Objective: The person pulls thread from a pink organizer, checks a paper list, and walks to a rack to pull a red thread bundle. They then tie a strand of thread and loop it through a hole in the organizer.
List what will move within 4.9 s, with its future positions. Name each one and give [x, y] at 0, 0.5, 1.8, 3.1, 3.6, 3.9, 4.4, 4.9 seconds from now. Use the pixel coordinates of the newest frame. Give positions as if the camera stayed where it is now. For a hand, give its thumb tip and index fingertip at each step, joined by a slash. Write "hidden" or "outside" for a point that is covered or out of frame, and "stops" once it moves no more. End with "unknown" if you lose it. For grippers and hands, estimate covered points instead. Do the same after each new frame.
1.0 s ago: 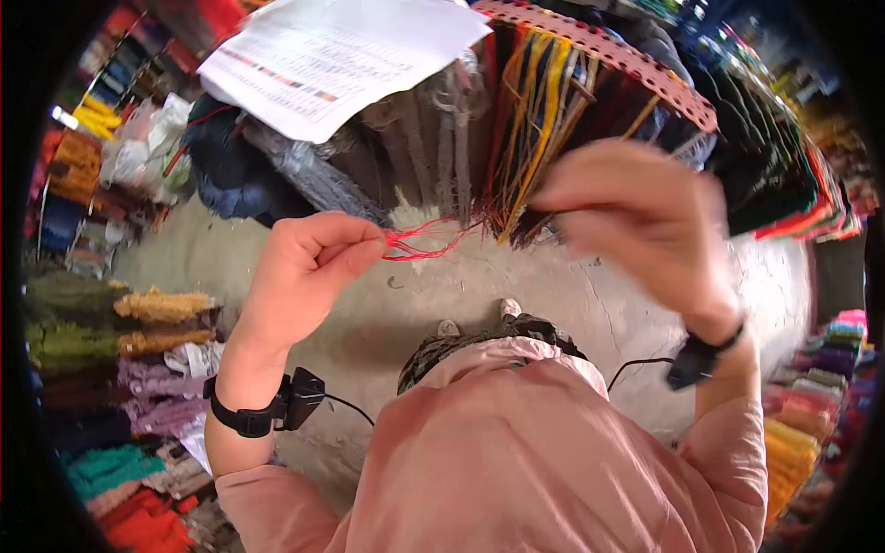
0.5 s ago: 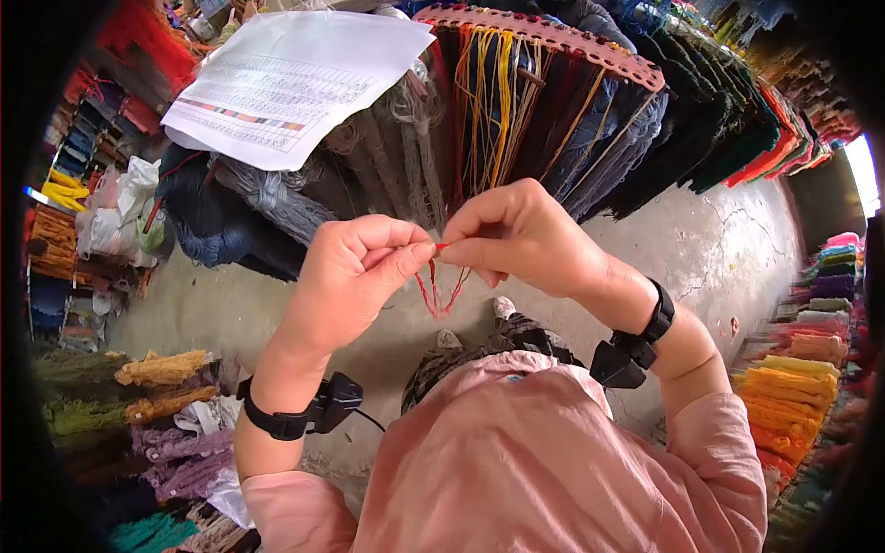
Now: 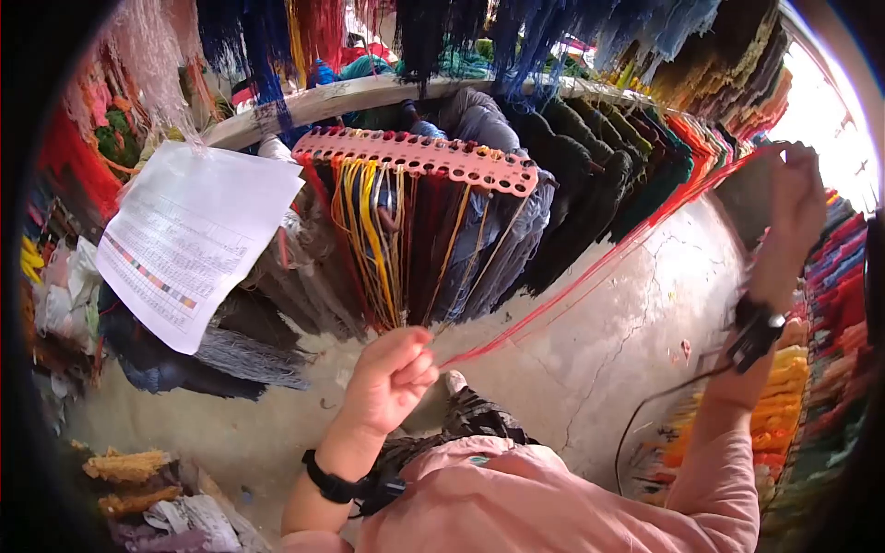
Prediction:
red thread strand: [608, 260] [559, 167] [553, 172] [457, 212] [454, 225] [401, 278] [443, 232] [443, 232]
left hand: [404, 339]/[424, 338] [475, 202]/[480, 194] [448, 202]/[452, 194] [465, 198]/[456, 166] [447, 217]/[446, 210] [325, 347]/[340, 364] [282, 462]/[292, 465] [269, 475]/[298, 490]
right hand: [811, 165]/[808, 155] [496, 149]/[479, 136] [450, 184]/[442, 177] [483, 167]/[457, 161] [489, 202]/[458, 173] [490, 209]/[452, 176] [480, 177]/[446, 137] [276, 469]/[228, 455]

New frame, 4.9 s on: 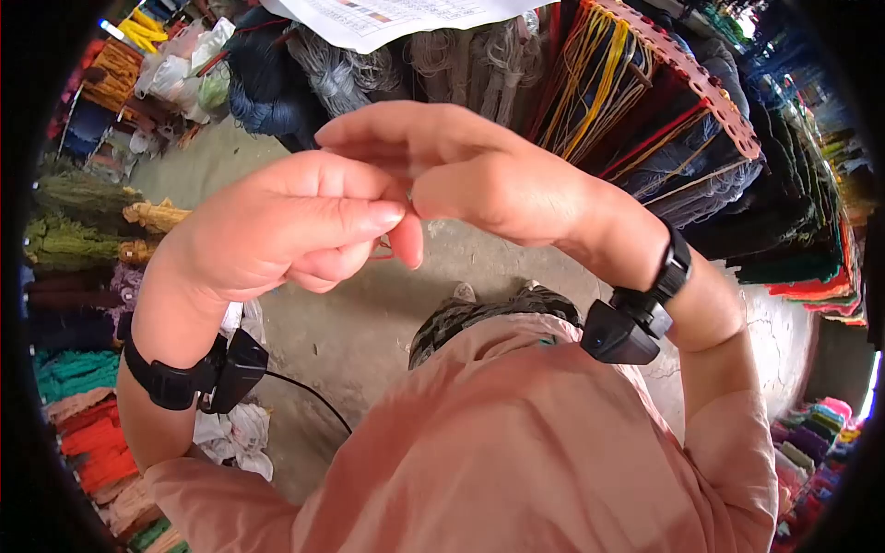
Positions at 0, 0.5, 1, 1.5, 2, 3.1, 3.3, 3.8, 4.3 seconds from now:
red thread strand: [383, 250] [491, 148] [778, 203] [749, 182] [699, 102] [714, 111] [738, 126] [685, 132] [730, 144]
left hand: [394, 202]/[410, 250] [445, 150]/[462, 144] [684, 187]/[695, 176] [750, 155]/[750, 145] [703, 107]/[709, 113] [734, 118]/[744, 106] [737, 142]/[735, 128] [463, 226]/[474, 248] [541, 204]/[543, 187]
right hand: [405, 203]/[337, 165] [490, 173]/[473, 187] [704, 193]/[660, 116] [769, 163]/[770, 154] [730, 92]/[730, 91] [766, 119]/[753, 103] [774, 131]/[761, 104] [754, 149]/[741, 105] [757, 148]/[756, 102]

